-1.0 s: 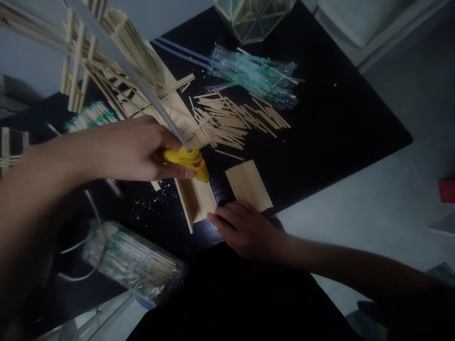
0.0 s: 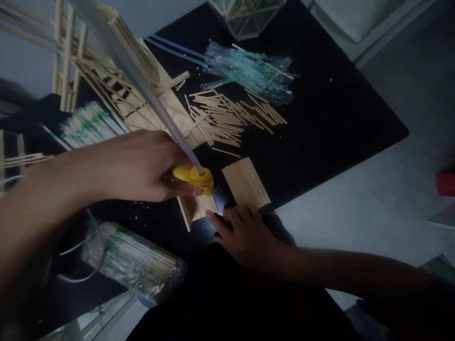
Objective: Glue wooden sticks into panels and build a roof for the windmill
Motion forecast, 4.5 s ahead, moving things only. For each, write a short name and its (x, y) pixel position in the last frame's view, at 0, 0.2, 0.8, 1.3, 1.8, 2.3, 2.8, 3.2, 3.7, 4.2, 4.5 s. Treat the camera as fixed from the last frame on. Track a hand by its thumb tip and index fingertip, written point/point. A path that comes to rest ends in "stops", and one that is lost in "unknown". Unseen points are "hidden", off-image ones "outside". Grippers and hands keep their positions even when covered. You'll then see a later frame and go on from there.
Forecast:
yellow hot glue gun: (197, 179) (200, 186) (203, 194) (199, 186) (194, 171) (191, 164) (190, 160) (186, 153) (182, 147) (148, 143) (102, 167)
left hand: (198, 188)/(196, 179) (197, 192)/(194, 182) (191, 197)/(210, 190) (196, 194)/(191, 187) (196, 181)/(184, 175) (197, 180)/(172, 171) (192, 177)/(176, 166) (191, 171)/(168, 161) (188, 166)/(160, 156) (161, 163)/(143, 158) (103, 185)/(102, 169)

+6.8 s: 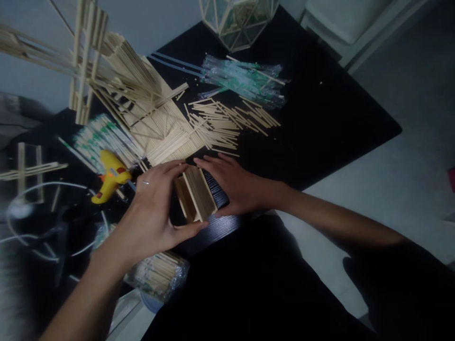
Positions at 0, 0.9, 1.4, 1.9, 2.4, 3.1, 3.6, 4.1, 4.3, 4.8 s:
left hand: (205, 218)/(191, 167) (207, 221)/(195, 169) (202, 222)/(195, 169) (201, 222)/(196, 170) (201, 222)/(194, 172) (201, 223)/(195, 174) (203, 222)/(195, 176) (202, 221)/(196, 177) (204, 222)/(201, 172) (192, 236)/(163, 163)
right hand: (213, 217)/(191, 161) (213, 218)/(192, 163) (210, 218)/(192, 167) (215, 214)/(194, 168) (212, 217)/(193, 167) (217, 214)/(195, 171) (218, 213)/(196, 171) (210, 220)/(193, 168) (210, 222)/(194, 168) (208, 221)/(186, 165)

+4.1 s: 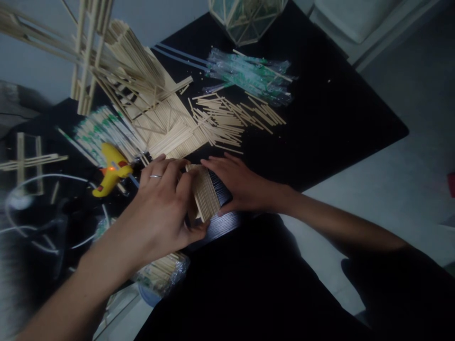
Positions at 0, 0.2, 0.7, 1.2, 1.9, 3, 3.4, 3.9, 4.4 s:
L-shaped wooden stick panel assembly: (193, 207) (193, 207) (193, 207) (182, 198) (184, 196) stops
left hand: (204, 217)/(200, 172) (207, 218)/(205, 168) (195, 232)/(167, 157) (202, 227)/(178, 161) (204, 226)/(183, 162) (205, 222)/(187, 161) stops
right hand: (212, 216)/(197, 164) (212, 218)/(198, 163) (210, 218)/(190, 160) (207, 220)/(190, 161) (208, 219)/(190, 163) (206, 226)/(183, 162) (209, 219)/(191, 160) (210, 218)/(191, 165) (210, 218)/(191, 164)

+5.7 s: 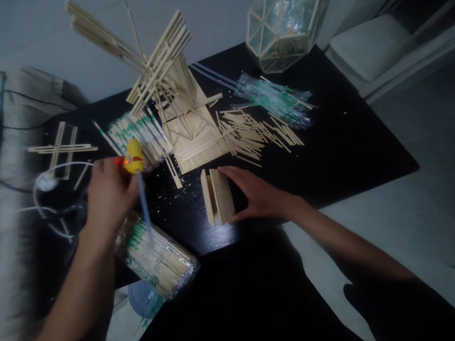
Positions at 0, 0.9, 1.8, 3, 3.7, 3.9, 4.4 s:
yellow hot glue gun: (132, 159) (171, 220) (171, 218) (167, 205) (165, 198) (164, 196) (163, 191)
left hand: (142, 170)/(132, 161) (173, 229)/(173, 235) (174, 226)/(175, 229) (170, 212)/(164, 221) (170, 205)/(166, 213) (171, 203)/(170, 206) (170, 198)/(169, 202)

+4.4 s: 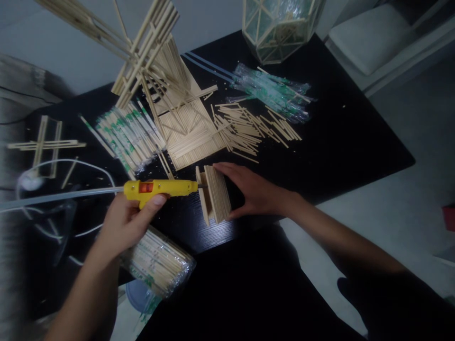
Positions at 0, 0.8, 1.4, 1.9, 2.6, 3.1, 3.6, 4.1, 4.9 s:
yellow hot glue gun: (155, 189) (154, 183) (153, 176) (122, 159) (129, 163) stops
left hand: (163, 197)/(163, 200) (162, 189)/(157, 200) (160, 184)/(152, 202) (137, 167)/(131, 163) (192, 203)/(182, 162) (216, 230)/(202, 162) (219, 229)/(206, 163) (217, 228)/(207, 165) (218, 232)/(208, 167)

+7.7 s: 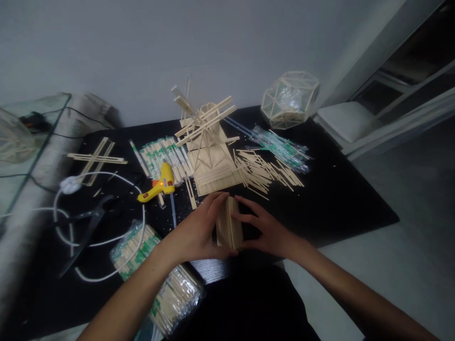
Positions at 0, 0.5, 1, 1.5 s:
right hand: (239, 246)/(230, 215) (237, 253)/(232, 223) (239, 249)/(232, 234) (236, 251)/(233, 236)

